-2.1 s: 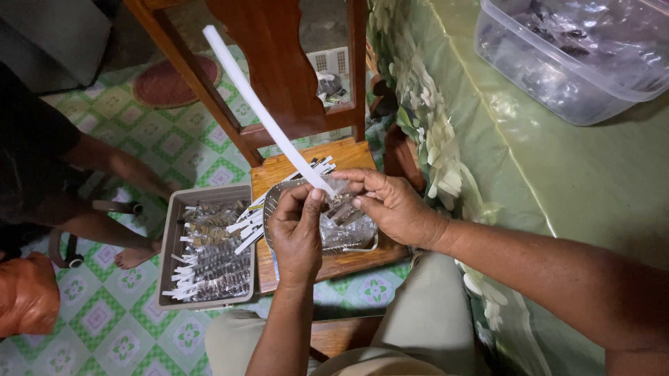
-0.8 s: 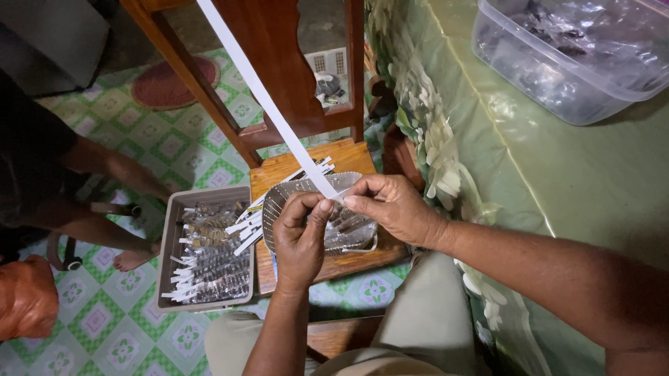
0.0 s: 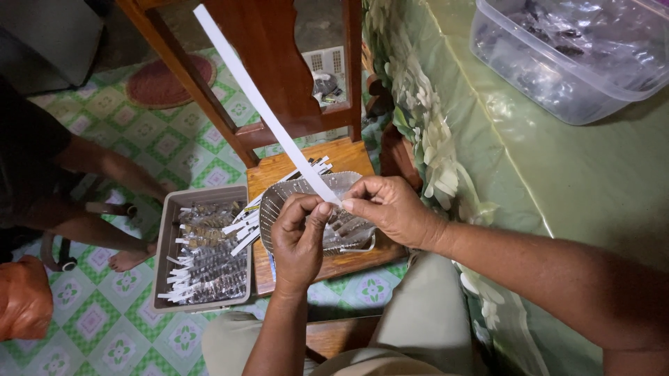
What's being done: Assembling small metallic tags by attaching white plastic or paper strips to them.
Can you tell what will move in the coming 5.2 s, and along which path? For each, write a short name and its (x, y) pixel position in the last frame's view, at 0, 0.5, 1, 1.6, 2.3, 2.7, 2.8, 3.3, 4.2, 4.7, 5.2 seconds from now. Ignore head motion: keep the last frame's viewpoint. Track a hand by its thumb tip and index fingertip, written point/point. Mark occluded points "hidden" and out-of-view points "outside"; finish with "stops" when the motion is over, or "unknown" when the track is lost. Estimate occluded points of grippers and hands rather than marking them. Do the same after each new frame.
long white strip with attached packets: (272, 120) (274, 121) (284, 122) (277, 117) (225, 135) (183, 201) (182, 200) (181, 208) (176, 224) (183, 198) (187, 192)
small metal stapler: (271, 268) (271, 268) (271, 268) (257, 260) (283, 237) (292, 239) (294, 240) (308, 237) (311, 236) (310, 238) (306, 238)
left hand: (326, 203)/(330, 208) (301, 204)/(306, 197) (253, 255)/(251, 256) (262, 257)/(255, 261) (295, 243)/(284, 215) (304, 249)/(293, 220) (307, 247)/(297, 218) (319, 246)/(307, 217) (322, 248)/(316, 227) stops
right hand: (344, 206)/(345, 201) (345, 201)/(345, 198) (349, 198)/(349, 194) (350, 200)/(349, 195) (346, 214)/(346, 213) (343, 225)/(343, 227) (342, 226)/(342, 228) (339, 229)/(341, 231) (338, 233)/(338, 235) (336, 235)/(335, 231) (339, 238)/(346, 218)

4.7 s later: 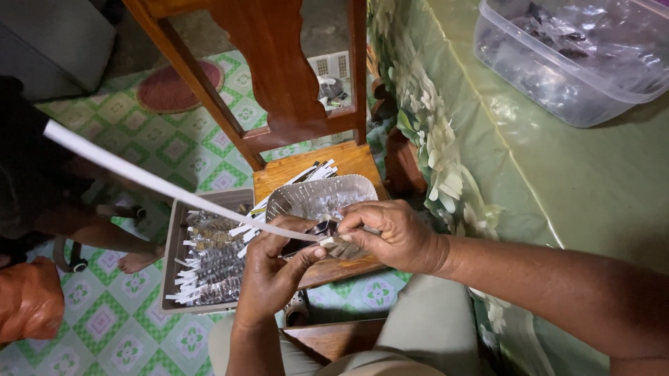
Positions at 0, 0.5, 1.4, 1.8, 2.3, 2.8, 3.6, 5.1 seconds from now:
long white strip with attached packets: (193, 200) (197, 194) (211, 191) (207, 204) (213, 217) (230, 191) (315, 119) (350, 109)
small metal stapler: (316, 236) (314, 237) (317, 240) (320, 239) (326, 241) (322, 238) (245, 231) hidden
left hand: (323, 249)/(320, 237) (323, 251)/(320, 233) (323, 250)/(320, 239) (327, 250)/(319, 240) (333, 250)/(328, 240) (330, 243)/(324, 237) (259, 233)/(253, 236) (324, 223)/(314, 218)
right hand: (342, 236)/(340, 232) (344, 239)/(351, 220) (347, 248)/(355, 237) (344, 266)/(336, 199) (342, 253)/(339, 227) (340, 251)/(334, 222) (354, 204)/(352, 184) (368, 166)/(372, 164)

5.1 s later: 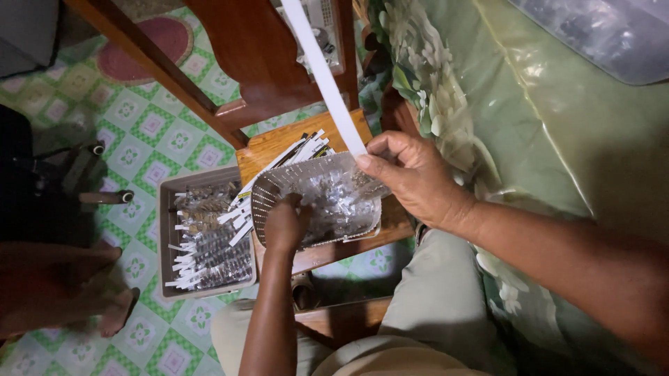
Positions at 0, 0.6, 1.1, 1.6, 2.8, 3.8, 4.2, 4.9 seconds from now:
long white strip with attached packets: (327, 84) (311, 86) (309, 87) (306, 87) (307, 84) (289, 96) (291, 125) (272, 144)
small clear plastic packet: hidden hidden hidden hidden (324, 200) (322, 209) (328, 217) (331, 228)
left hand: (313, 208)/(302, 202) (313, 205)/(310, 199) (334, 223)/(334, 205) (328, 217)/(326, 209) (322, 200)/(320, 197) (311, 214)/(311, 209) (330, 226)/(327, 219) (324, 231)/(321, 230)
right hand: (356, 156)/(360, 153) (353, 162)/(356, 157) (352, 164)/(354, 159) (352, 165)/(354, 159) (351, 162)/(353, 157) (360, 172)/(343, 178) (342, 207)/(331, 204) (334, 223)/(334, 224)

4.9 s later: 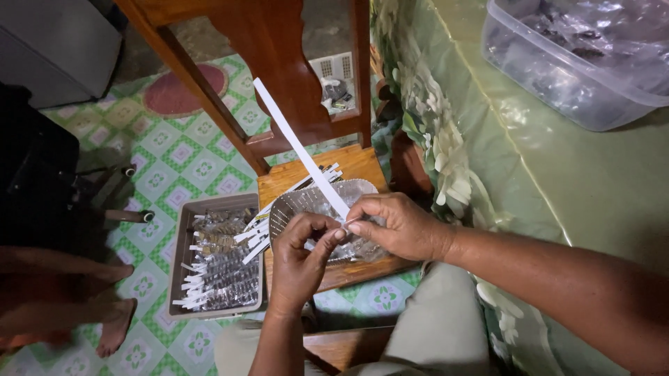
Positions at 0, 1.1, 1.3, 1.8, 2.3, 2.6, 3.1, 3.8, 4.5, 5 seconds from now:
long white strip with attached packets: (305, 159) (299, 166) (298, 162) (298, 159) (287, 158) (287, 162) (276, 159) (290, 155) (313, 157) (305, 150)
left hand: (342, 232)/(339, 232) (343, 221)/(341, 221) stops
right hand: (350, 227)/(350, 229) (356, 220)/(328, 189) (357, 222)/(328, 194) (362, 222)/(340, 205) (353, 226)/(349, 215) (354, 225)/(350, 217) (357, 226)/(350, 213) (355, 227)/(347, 212) (355, 221)/(345, 208) (354, 218)/(346, 214)

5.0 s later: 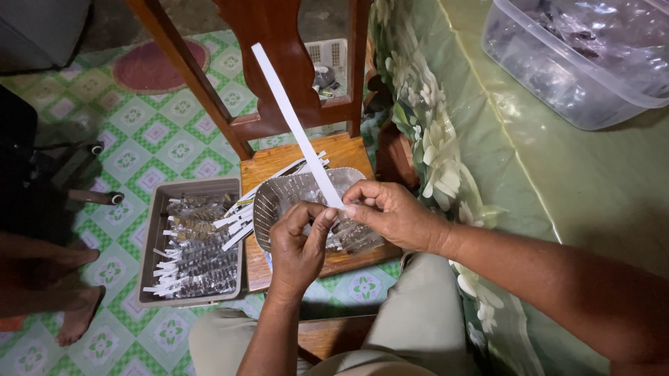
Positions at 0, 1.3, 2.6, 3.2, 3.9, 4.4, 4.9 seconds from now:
long white strip with attached packets: (299, 135) (306, 134) (315, 145) (281, 140) (278, 142) (272, 144) (271, 147)
left hand: (332, 209)/(329, 224) (333, 211)/(333, 224) (336, 223)/(336, 237) (317, 220)/(319, 234) (326, 216)/(331, 227) (330, 216)/(335, 227) (332, 218)/(331, 227)
right hand: (346, 208)/(338, 204) (349, 211)/(345, 209) (353, 222)/(351, 222) (348, 220)/(338, 201) (345, 227)/(339, 216) (344, 227)/(342, 217) (347, 220)/(350, 219)

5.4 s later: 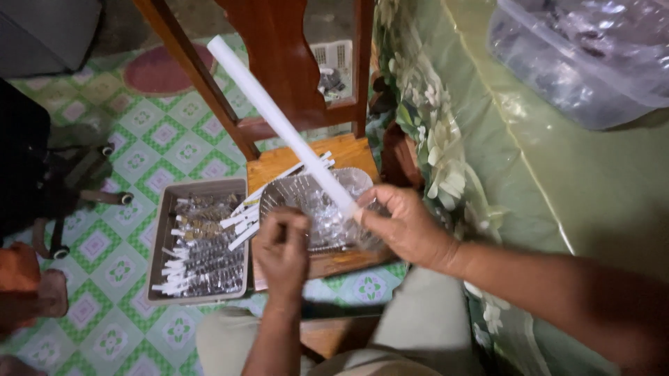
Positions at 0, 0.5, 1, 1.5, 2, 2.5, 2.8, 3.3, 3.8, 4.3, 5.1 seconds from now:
long white strip with attached packets: (289, 134) (301, 122) (296, 134) (285, 137) (255, 155) (237, 184) (233, 184) (224, 194) (232, 184) (236, 184) (238, 194)
small metal stapler: (276, 264) (276, 264) (270, 256) (283, 193) (334, 224) (348, 222) (346, 224) (343, 226) (334, 229) (331, 229) (336, 232)
small clear plastic packet: (358, 227) (360, 211) (358, 215) (351, 216) (342, 225) (342, 225) (341, 226) (344, 228) (342, 230) (343, 233) (349, 236)
left hand: (302, 213)/(303, 225) (255, 253)/(247, 255) (275, 257)/(270, 262) (264, 228)/(253, 212) (318, 235)/(305, 211) (327, 236)/(318, 213) (332, 237)/(321, 212) (333, 239)/(324, 215) (333, 238)/(328, 220) (332, 235)/(327, 228) (342, 242)/(336, 229)
right hand: (357, 215)/(351, 206) (361, 201)/(358, 191) (359, 207)/(357, 195) (358, 208)/(355, 198) (353, 217)/(350, 209) (348, 223)/(350, 220) (347, 224)/(348, 221) (349, 226)/(343, 219) (350, 230)/(340, 197) (350, 230)/(340, 200) (339, 247)/(341, 220)

